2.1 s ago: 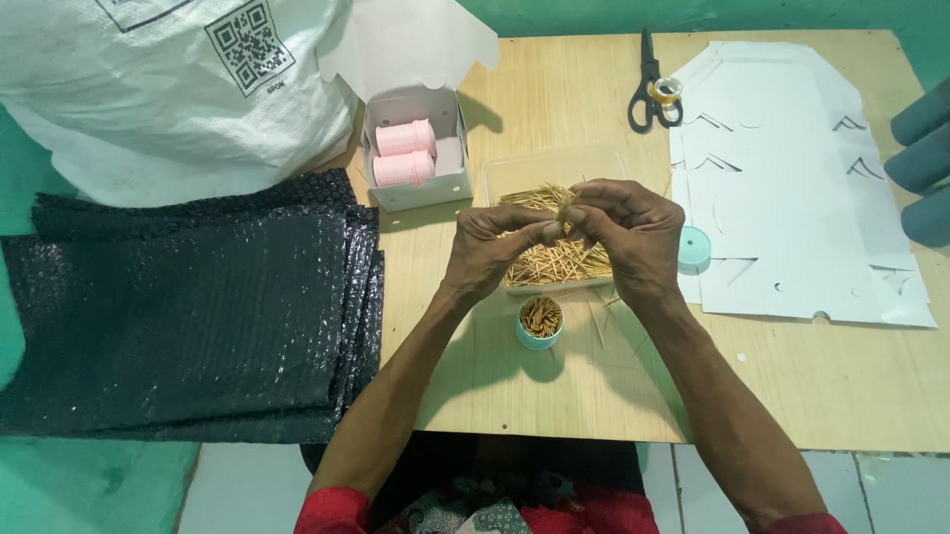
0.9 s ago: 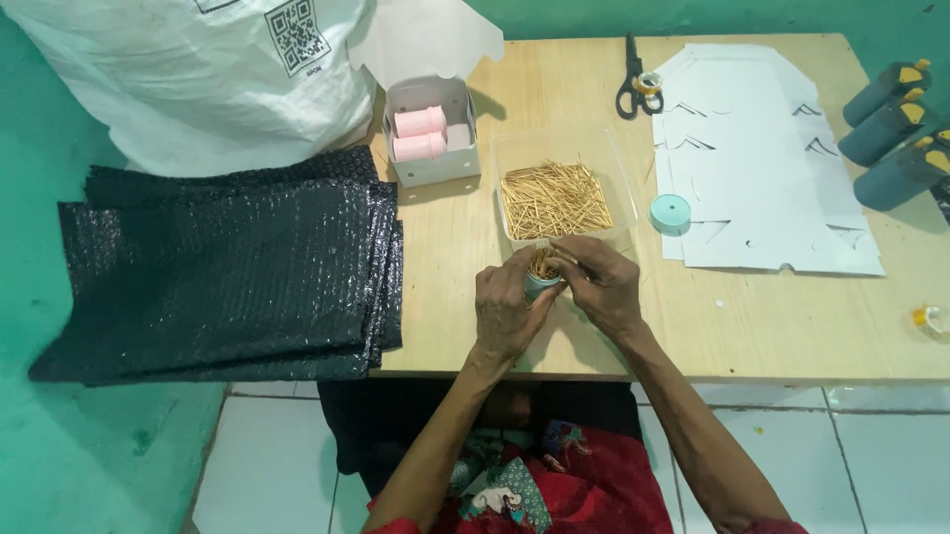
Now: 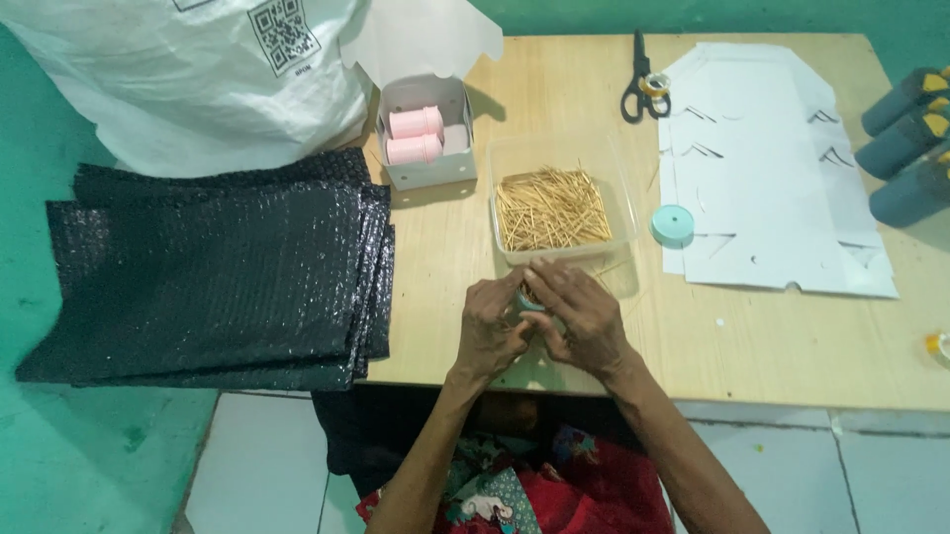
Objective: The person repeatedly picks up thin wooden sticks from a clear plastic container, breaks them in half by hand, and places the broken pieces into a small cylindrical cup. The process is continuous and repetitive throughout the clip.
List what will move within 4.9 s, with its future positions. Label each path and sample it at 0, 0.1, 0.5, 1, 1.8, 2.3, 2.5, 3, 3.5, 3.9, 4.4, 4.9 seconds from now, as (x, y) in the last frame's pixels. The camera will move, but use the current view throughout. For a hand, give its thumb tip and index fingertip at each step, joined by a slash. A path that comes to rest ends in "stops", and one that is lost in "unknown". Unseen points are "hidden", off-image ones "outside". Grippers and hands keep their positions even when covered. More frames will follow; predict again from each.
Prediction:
left hand: (553, 314)/(530, 265) (553, 318)/(530, 268) (561, 319)/(534, 272) (498, 297)/(486, 273) (526, 188)/(545, 179) (534, 177)/(545, 167) (533, 175)/(545, 173) (540, 191)/(553, 176) (512, 163)/(528, 147) (514, 162)/(524, 149) (531, 198)/(540, 199) (536, 191)/(543, 194)
right hand: (524, 317)/(521, 275) (526, 314)/(524, 273) (524, 312)/(519, 271) (596, 248)/(585, 222) (579, 196)/(560, 183) (552, 216)/(538, 215) (570, 215)/(561, 214) (578, 188)/(564, 186) (534, 198)/(528, 196) (542, 207)/(542, 205) (569, 180)/(561, 181) (561, 198)/(556, 195)

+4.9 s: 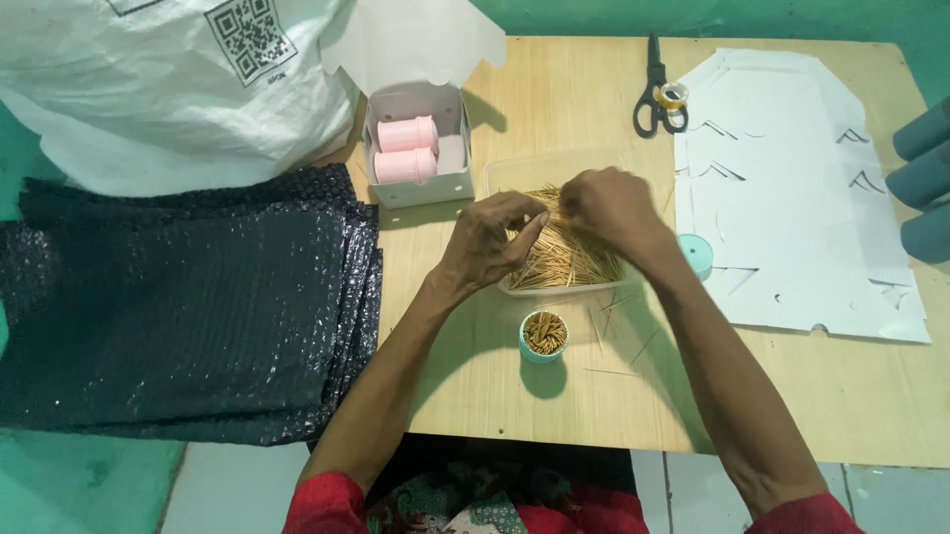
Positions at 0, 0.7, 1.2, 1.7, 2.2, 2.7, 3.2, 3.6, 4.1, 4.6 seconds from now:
small bunch of thin wooden sticks: hidden hidden hidden (575, 212) (550, 216) (544, 190) (534, 184) (532, 182) (540, 182) (526, 172)
left hand: (545, 216)/(553, 219) (549, 216)/(561, 211) (546, 216)/(554, 181) (564, 220)/(566, 204) (554, 219)/(563, 212) (542, 207)/(545, 198) (536, 195)/(540, 196) (533, 193)/(534, 196) (539, 196)/(543, 196) (532, 183)/(534, 184)
right hand: (571, 218)/(564, 214) (581, 225)/(571, 205) (602, 206)/(598, 166) (574, 216)/(574, 205) (581, 204)/(575, 203) (578, 217)/(567, 214) (566, 221)/(557, 221) (596, 203)/(591, 196) (580, 216)/(570, 206) (553, 241)/(547, 234)

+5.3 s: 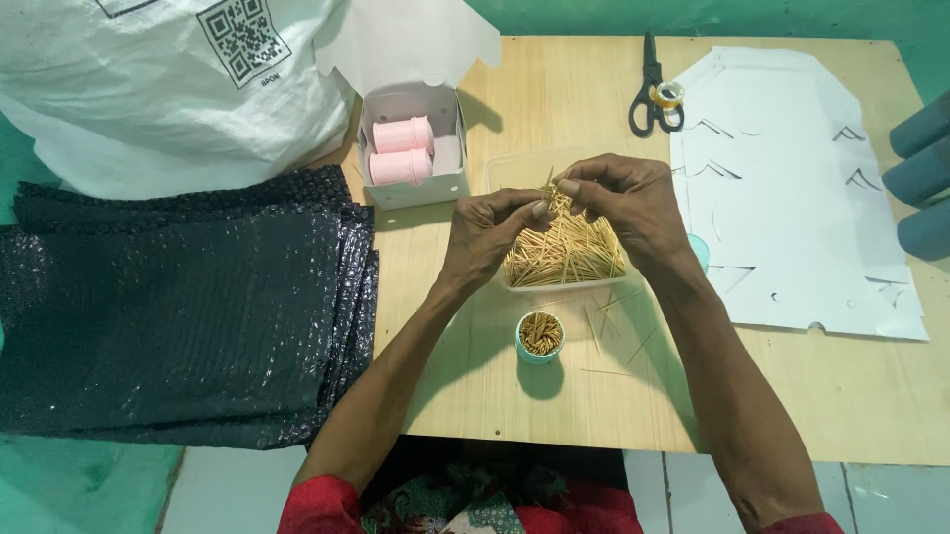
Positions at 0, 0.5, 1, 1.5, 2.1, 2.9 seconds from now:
small bunch of thin wooden sticks: (548, 188) (530, 175) (534, 180) (554, 192) stops
left hand: (552, 203)/(556, 195) (529, 189)/(531, 188) (535, 192)/(537, 188) (554, 209)/(549, 201) stops
right hand: (560, 184)/(562, 180) (545, 231)/(548, 233) (584, 207)/(578, 197) (562, 200)/(559, 191) (577, 184)/(578, 181) (568, 193)/(570, 181)

